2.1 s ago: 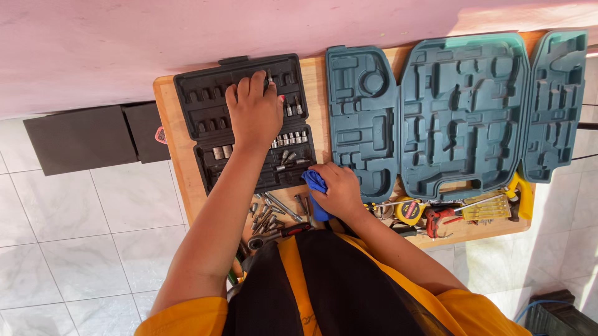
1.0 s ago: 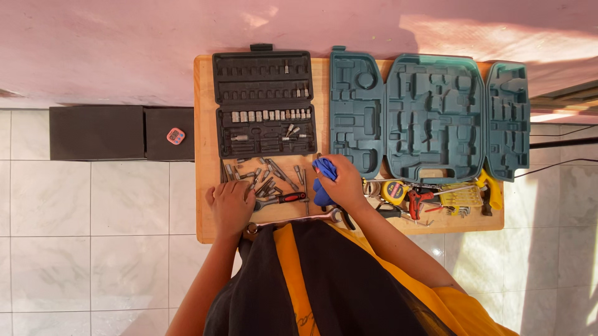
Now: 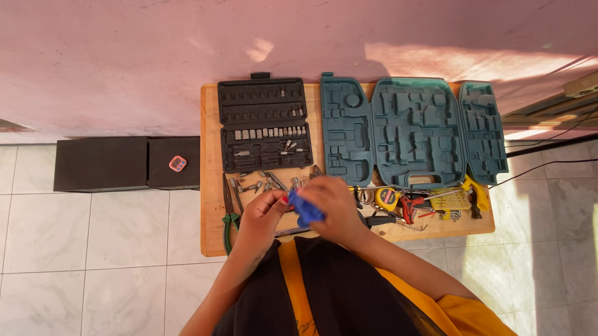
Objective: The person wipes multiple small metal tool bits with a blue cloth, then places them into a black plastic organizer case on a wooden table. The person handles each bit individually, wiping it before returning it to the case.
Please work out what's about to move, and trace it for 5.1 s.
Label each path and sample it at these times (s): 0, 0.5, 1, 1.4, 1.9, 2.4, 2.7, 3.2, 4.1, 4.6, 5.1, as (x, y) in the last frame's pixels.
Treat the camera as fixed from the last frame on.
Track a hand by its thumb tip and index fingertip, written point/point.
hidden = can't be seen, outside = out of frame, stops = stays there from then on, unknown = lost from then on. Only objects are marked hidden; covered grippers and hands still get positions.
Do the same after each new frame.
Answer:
blue cloth: (306, 208) (317, 204) (313, 222) (314, 217) (316, 217) (310, 216) (309, 209) (307, 211) (305, 211) (321, 205) (321, 216)
small metal socket bit: (276, 196) (299, 201) (296, 201) (299, 199) hidden hidden hidden hidden hidden (298, 197) (297, 202)
left hand: (285, 198)/(293, 198) (294, 204)/(299, 203) (292, 204)/(300, 203) (298, 207)/(305, 205) (299, 208)/(300, 205) (290, 202)/(297, 194) (293, 203)/(296, 192) (287, 200)/(291, 189) (286, 198)/(286, 190) (293, 205)/(294, 193) (288, 200)/(289, 201)
right hand: (306, 211)/(301, 192) (310, 205)/(314, 185) (304, 220)/(306, 203) (307, 215)/(310, 199) (310, 216)/(310, 197) (310, 219)/(304, 200) (307, 214)/(305, 195) (303, 215)/(300, 194) (304, 213)/(299, 193) (310, 204)/(316, 186) (306, 211)/(312, 196)

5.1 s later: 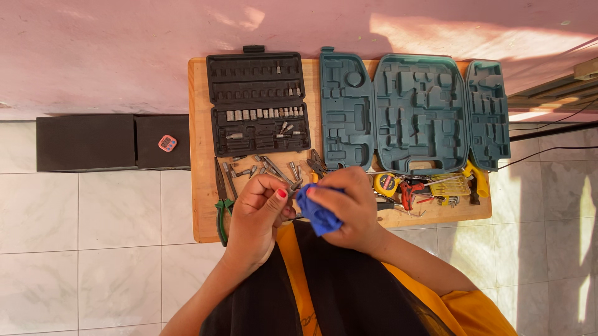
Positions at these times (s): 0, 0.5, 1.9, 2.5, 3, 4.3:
blue cloth: (318, 210) (326, 187) (317, 217) (317, 222) stops
left hand: (282, 192)/(283, 193) (278, 187)/(282, 190) (288, 199)/(293, 203) (287, 198)/(298, 201) (294, 209)/(291, 198) (288, 199)/(283, 193)
right hand: (302, 204)/(309, 189) (326, 166)/(328, 151) (303, 219)/(307, 205) (302, 224)/(308, 210) (303, 219)/(311, 205) (306, 231)/(307, 210)

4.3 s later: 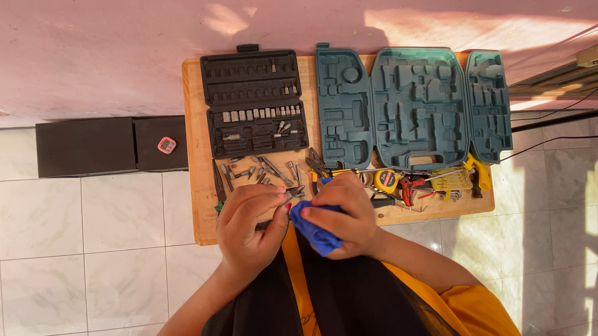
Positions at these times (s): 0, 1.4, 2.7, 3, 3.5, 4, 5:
blue cloth: (317, 228) (318, 200) (337, 185) (334, 189) (333, 204) (321, 212) (321, 202)
small metal socket bit: (293, 192) (288, 192) (288, 128) stops
small metal socket bit: hidden hidden hidden hidden hidden (293, 198) (293, 214)
left hand: (285, 202)/(280, 196) (284, 194)/(293, 183) (282, 140)/(277, 133) (275, 171)/(269, 165) (268, 176)/(267, 174) (299, 207)/(290, 200) (286, 226)/(279, 222)
right hand: (305, 233)/(305, 212) (315, 204)/(305, 188) (338, 164)/(337, 158) (334, 167)/(332, 160) (333, 184)/(331, 179) (322, 213)/(319, 198) (311, 198)/(310, 181)

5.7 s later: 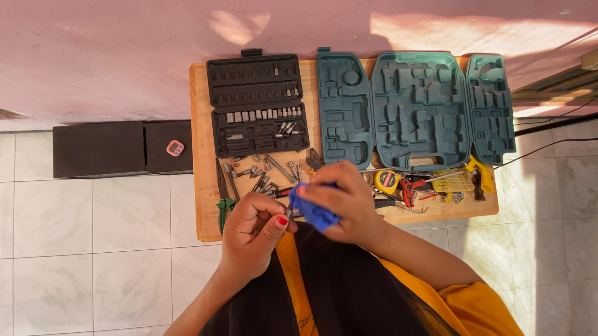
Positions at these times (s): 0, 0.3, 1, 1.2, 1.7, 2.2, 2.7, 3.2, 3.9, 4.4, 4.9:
blue cloth: (314, 208) (313, 215) (305, 196) (294, 204) (302, 208) (319, 219) (293, 190) (296, 174) (324, 165) (326, 156) (321, 145)
small metal socket bit: (291, 214) (285, 214) (276, 192) (278, 194) (284, 200) (289, 205) hidden hidden (274, 117) (263, 84) hidden
left hand: (281, 219)/(279, 216) (278, 218)/(276, 214) (273, 195)/(277, 191) (280, 198)/(284, 198) (279, 207)/(279, 208) (286, 205)/(283, 203) (285, 184)/(292, 192) (284, 176)/(284, 178) (269, 139)/(270, 137) (256, 98)/(257, 97) (265, 102)/(268, 100)
right hand: (304, 207)/(302, 191) (304, 214)/(301, 200) (302, 195)/(300, 175) (288, 216)/(285, 185) (287, 212)/(289, 197) (298, 208)/(297, 209) (294, 204)/(282, 179) (288, 182)/(289, 174) (307, 161)/(308, 161) (312, 146)/(316, 145) (306, 139)/(311, 137)

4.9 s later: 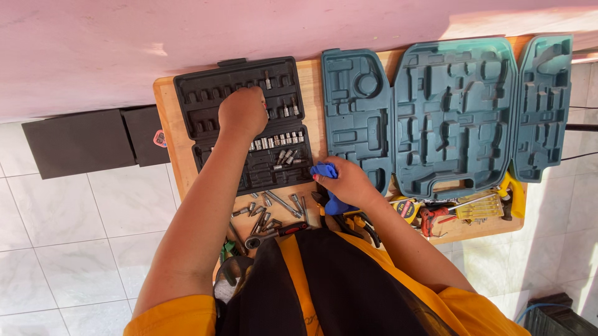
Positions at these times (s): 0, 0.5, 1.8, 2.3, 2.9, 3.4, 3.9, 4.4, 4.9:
blue cloth: (330, 183) (327, 180) (330, 241) (334, 259) (291, 317) outside outside (317, 317) (317, 315)
small metal socket bit: hidden hidden hidden hidden (269, 279) (250, 320) outside (268, 313) (286, 276)
left hand: (257, 110)/(260, 106) (256, 113)/(258, 107) (253, 225)/(250, 217) (250, 218)/(250, 213) (268, 285)/(269, 271) (261, 323)/(254, 314) outside (268, 321)/(260, 311) (272, 279)/(276, 278)
right hand: (312, 177)/(318, 169) (311, 175)/(317, 164) (321, 245)/(326, 228) (321, 263)/(327, 243) (293, 313)/(281, 308) outside (296, 333)/outside (312, 311)/(309, 310) (306, 307)/(307, 311)

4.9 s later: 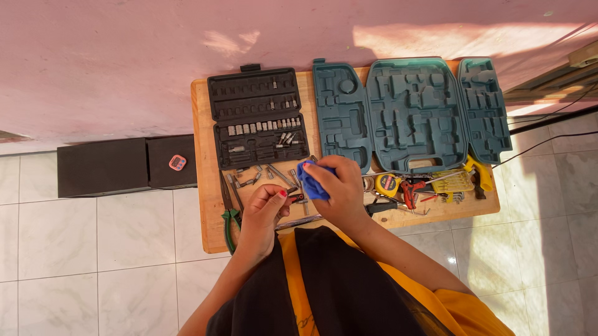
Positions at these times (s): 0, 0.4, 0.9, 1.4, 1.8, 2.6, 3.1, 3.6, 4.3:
blue cloth: (315, 180) (308, 184) (315, 182) (313, 199) (314, 199) (303, 192) (295, 200) (306, 196) (326, 185)
small metal socket bit: (291, 190) (288, 188) (284, 191) (283, 192) (285, 189) (285, 192) (284, 188) (283, 184) (281, 143)
left hand: (279, 193)/(283, 193) (280, 195)/(283, 190) (283, 200)/(280, 193) (285, 202)/(280, 193) (285, 201)/(280, 193) (284, 196)/(286, 191) (275, 192)/(278, 187) (281, 188)/(286, 188) (288, 156)/(288, 158)
right hand: (307, 182)/(307, 165) (307, 188)/(302, 169) (310, 183)/(310, 166) (307, 201)/(304, 184) (306, 202)/(307, 186) (298, 196)/(299, 177) (294, 206)/(290, 188) (307, 201)/(298, 188) (327, 186)/(320, 174)

